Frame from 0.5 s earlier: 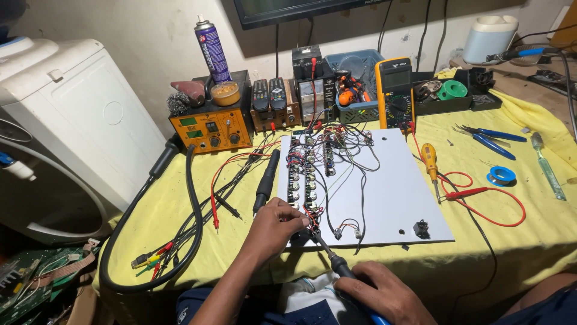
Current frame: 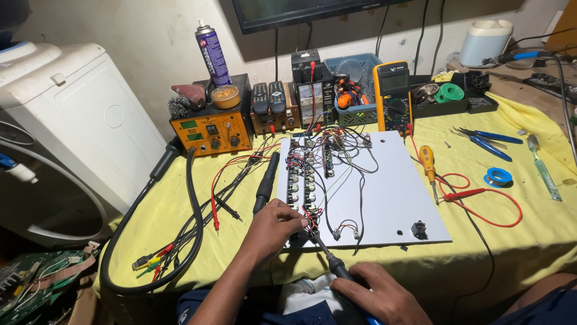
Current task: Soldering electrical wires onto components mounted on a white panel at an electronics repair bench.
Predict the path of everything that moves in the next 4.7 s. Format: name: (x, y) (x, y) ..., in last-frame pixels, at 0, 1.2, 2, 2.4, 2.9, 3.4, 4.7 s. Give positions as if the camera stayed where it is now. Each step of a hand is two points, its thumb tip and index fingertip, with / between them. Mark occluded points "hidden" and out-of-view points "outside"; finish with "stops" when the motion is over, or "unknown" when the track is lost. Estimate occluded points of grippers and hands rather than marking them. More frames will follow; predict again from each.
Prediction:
blue soldering iron: (348, 281) (344, 281) (345, 280) (344, 281) (345, 281) (359, 279) (419, 218)
left hand: (307, 220)/(305, 223) (307, 220)/(303, 226) (307, 220)/(304, 226) (307, 220)/(304, 227) (307, 219)/(304, 226) (306, 216)/(307, 220) (296, 211)/(299, 211)
right hand: (343, 310)/(331, 290) (344, 305)/(329, 291) (340, 308)/(328, 290) (344, 308)/(327, 291) (344, 306)/(329, 292) (351, 314)/(341, 290) (392, 211)/(390, 194)

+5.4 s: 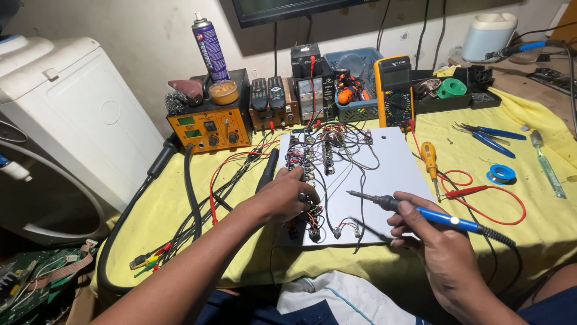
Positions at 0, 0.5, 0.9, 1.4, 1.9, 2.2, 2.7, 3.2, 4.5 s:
blue soldering iron: (424, 214) (398, 217) (386, 172) (362, 167) (365, 176) (366, 177) (365, 188) (369, 193) (382, 220)
left hand: (309, 206)/(319, 205) (307, 192)/(311, 190) (322, 237)/(320, 222) (349, 257)/(323, 228) (350, 260)/(319, 226) (348, 260)/(319, 226) (349, 260)/(319, 227) (346, 259)/(318, 226) (341, 257)/(320, 228)
right hand: (403, 206)/(395, 197) (362, 215)/(353, 210) (360, 169)/(354, 185) (340, 165)/(341, 185) (342, 176)/(342, 194) (345, 176)/(344, 194) (341, 189)/(340, 205) (342, 195)/(339, 204) (354, 221)/(344, 217)

